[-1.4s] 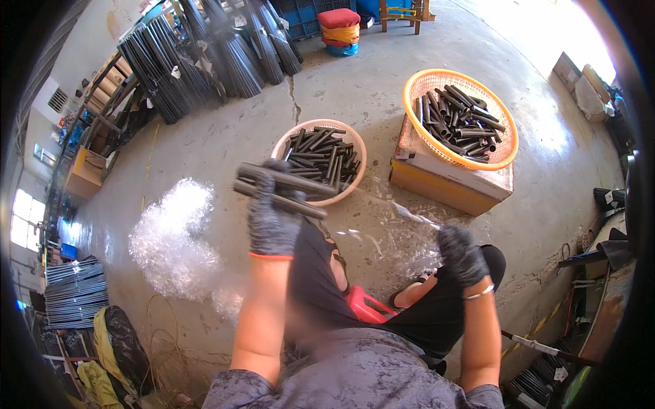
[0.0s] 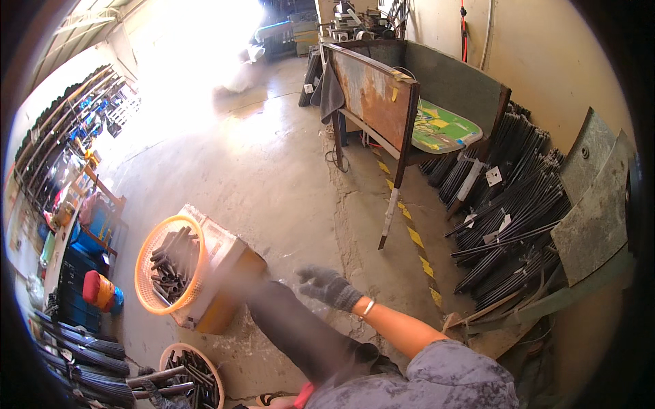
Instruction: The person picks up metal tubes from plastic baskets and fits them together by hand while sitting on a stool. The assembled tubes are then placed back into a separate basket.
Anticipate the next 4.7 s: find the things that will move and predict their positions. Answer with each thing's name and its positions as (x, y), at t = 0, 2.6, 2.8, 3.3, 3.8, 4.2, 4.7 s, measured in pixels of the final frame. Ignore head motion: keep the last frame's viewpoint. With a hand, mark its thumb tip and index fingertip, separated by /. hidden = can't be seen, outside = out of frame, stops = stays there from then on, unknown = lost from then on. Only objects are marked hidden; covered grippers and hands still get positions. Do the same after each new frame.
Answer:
dark tapered metal tube: (157, 377) hidden (190, 377) (191, 378) (186, 378) (187, 380) (186, 384)
dark tapered metal tube: (164, 391) hidden (192, 389) (193, 390) (191, 391) stops
left hand: (139, 375)/(142, 367) (184, 354)/(179, 351) (181, 370)/(178, 366) (174, 370)/(174, 364) (173, 381)/(175, 372) stops
right hand: (304, 286)/(303, 272) (419, 104)/(421, 98) (421, 109)/(424, 107) (427, 124)/(420, 110) (429, 125)/(421, 110) (430, 126)/(422, 112) (432, 127)/(429, 119)

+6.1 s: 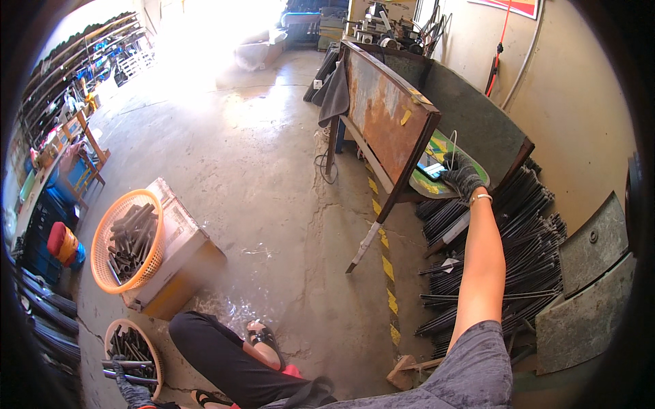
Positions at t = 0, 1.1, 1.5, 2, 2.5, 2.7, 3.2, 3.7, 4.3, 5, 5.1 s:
dark tapered metal tube: (128, 364) (128, 367) (128, 367) (129, 370) (134, 374) (136, 379) (132, 373) (119, 374) (101, 389) (97, 376) (97, 379)
dark tapered metal tube: (130, 377) (132, 381) (131, 381) (132, 383) (139, 388) (143, 392) (137, 387) (123, 387) (109, 401) (105, 390) (105, 394)
left hand: (115, 364)/(118, 357) (116, 368)/(118, 362) (114, 367)/(118, 361) (114, 370)/(118, 363) (125, 372)/(124, 368) (128, 379)/(126, 375) (123, 374)/(122, 370) (111, 369)/(110, 362) (94, 393)/(93, 386) (90, 380)/(88, 373) (91, 382)/(89, 378)
right hand: (439, 175)/(444, 158) (434, 173)/(440, 156) (435, 171)/(439, 157) (431, 167)/(436, 154) (457, 144)/(465, 139) (452, 146)/(461, 146) (324, 216)/(330, 197) (271, 290)/(266, 248) (166, 360)/(165, 358) (130, 394)/(115, 375) (127, 393)/(120, 382)

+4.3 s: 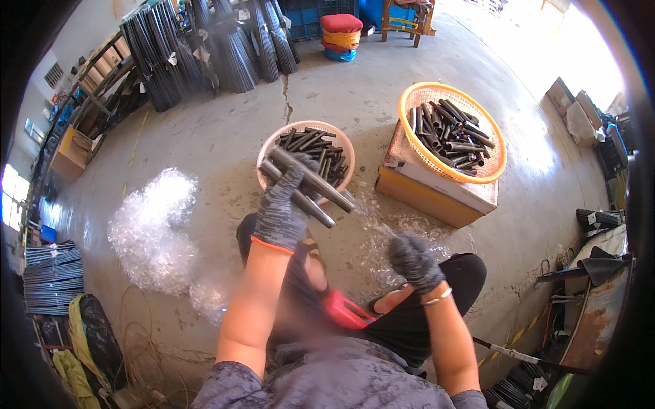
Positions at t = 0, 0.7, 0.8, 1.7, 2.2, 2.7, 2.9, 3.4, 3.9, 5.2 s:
dark tapered metal tube: (312, 179) (329, 168) (320, 166) (331, 182) (301, 176) (305, 175) (319, 179) (321, 178) (323, 182) (266, 174)
dark tapered metal tube: (298, 194) (313, 185) (302, 183) (314, 199) (292, 198) (297, 197) (309, 203) (314, 207) (318, 214) (269, 212)
clear plastic film strip: (377, 225) hidden hidden hidden (410, 198) hidden hidden hidden hidden (420, 202)
left hand: (295, 169)/(299, 160) (315, 159)/(313, 147) (310, 159)/(303, 148) (317, 174)/(313, 167) (282, 168)/(283, 163) (288, 168)/(290, 162) (298, 172)/(299, 167) (307, 175)/(299, 166) (307, 176)/(307, 168) (247, 168)/(254, 162)
right hand: (397, 246)/(393, 240) (340, 226)/(346, 192) (334, 218)/(337, 199) (354, 218)/(351, 218) (422, 212)/(422, 211) (390, 229)/(395, 205) (344, 226)/(344, 210) (357, 229)/(354, 220) (369, 232)/(362, 235) (495, 226)/(494, 229)

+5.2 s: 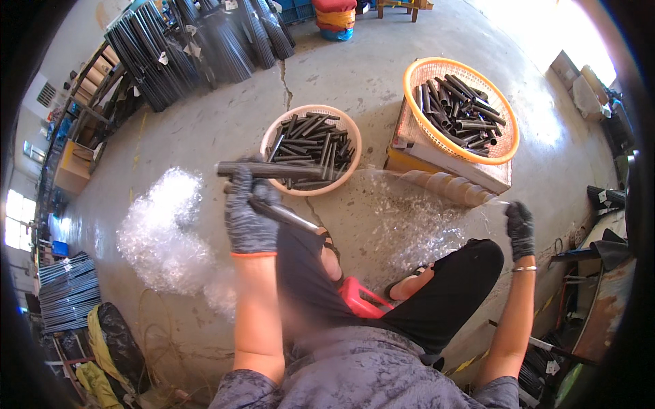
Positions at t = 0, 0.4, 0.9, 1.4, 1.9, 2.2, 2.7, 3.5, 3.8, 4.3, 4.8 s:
dark tapered metal tube: (268, 171) (329, 180) (312, 201) (246, 172) (335, 194) (237, 175) (357, 203) (350, 212) (336, 212) (260, 180) (337, 207)
dark tapered metal tube: (274, 212) (319, 220) (309, 229) (254, 208) (322, 233) (246, 209) (339, 233) (332, 244) (316, 244) (262, 214) (319, 239)
clear plastic film strip: (435, 184) (412, 192) (358, 209) (437, 200) (429, 194) (424, 190) hidden hidden (363, 205) (418, 211) hidden
left hand: (247, 167)/(254, 159) (314, 170)/(311, 159) (291, 182)/(298, 170) (221, 167)/(231, 157) (312, 176)/(319, 165) (211, 171)/(220, 162) (333, 178)/(342, 171) (337, 193)/(342, 187) (311, 189)/(324, 176) (228, 170)/(238, 161) (304, 181)/(317, 171)
right hand: (512, 209)/(512, 212) (484, 202)/(491, 178) (400, 209)/(398, 214) (513, 218)/(517, 214) (377, 239)/(365, 208) (473, 209)/(473, 203) (405, 224)/(387, 187) (469, 209)/(473, 182) (397, 228)/(392, 233) (513, 232)/(515, 230) (378, 212)/(369, 220)

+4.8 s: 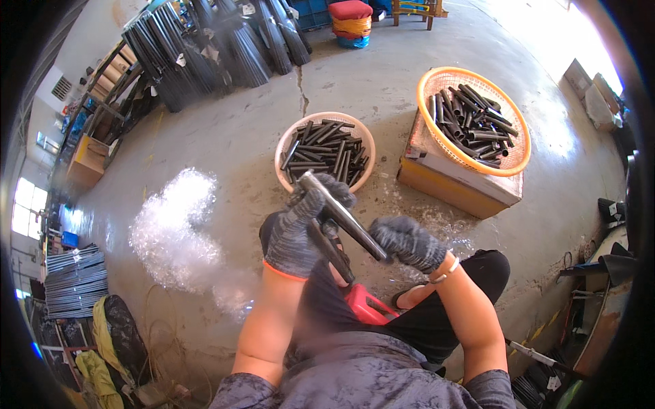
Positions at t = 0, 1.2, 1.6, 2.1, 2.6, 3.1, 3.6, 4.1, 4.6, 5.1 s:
dark tapered metal tube: (344, 217) (330, 202) (271, 191) (362, 216) (309, 205) (278, 191) (345, 215) (350, 226) (366, 265) (360, 260)
dark tapered metal tube: (325, 247) (317, 238) (274, 222) (345, 248) (308, 235) (277, 223) (331, 241) (330, 242) (353, 246) (350, 244)
clear plastic film strip: hidden (389, 222) (425, 206) (405, 213) (376, 224) (432, 219) hidden hidden hidden hidden
left hand: (312, 191)/(324, 181) (298, 188)/(306, 181) (229, 179)/(242, 171) (328, 191)/(341, 185) (261, 187)/(279, 178) (241, 184)/(246, 177) (317, 187)/(328, 181) (361, 229)/(353, 194) (381, 263)/(383, 228) (374, 260)/(366, 221)
right hand: (384, 222)/(376, 229) (406, 234)/(402, 235) (502, 220)/(502, 217) (417, 242)/(414, 196) (425, 233)/(419, 232) (536, 238)/(539, 238) (442, 227)/(454, 193) (373, 228)/(369, 217) (433, 213)/(427, 193) (378, 253)/(377, 239)

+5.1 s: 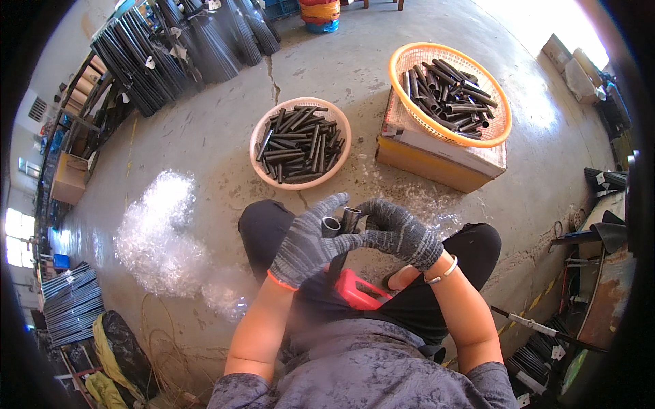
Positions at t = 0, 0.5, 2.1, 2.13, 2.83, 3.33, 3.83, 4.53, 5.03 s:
dark tapered metal tube: (343, 243) (343, 242) (320, 248) (319, 247) (349, 213) (318, 167) (327, 125) hidden hidden
dark tapered metal tube: (331, 228) (327, 240) (294, 247) (293, 246) (347, 231) (326, 195) (337, 160) (355, 180) (367, 189)
left hand: (357, 243)/(346, 202) (345, 256)/(342, 220) (323, 268)/(326, 251) (323, 265)/(324, 250) (335, 198)/(336, 202) (314, 171)/(316, 174) (327, 133)/(327, 137) (346, 140)/(346, 147) (370, 151)/(368, 156)
right hand: (361, 235)/(359, 221) (474, 158)/(472, 162) (526, 196)/(523, 198) (526, 201)/(524, 203) (441, 201)/(445, 191) (439, 201)/(443, 192) (434, 203)/(437, 194) (437, 199)/(437, 184) (349, 304)/(336, 294)

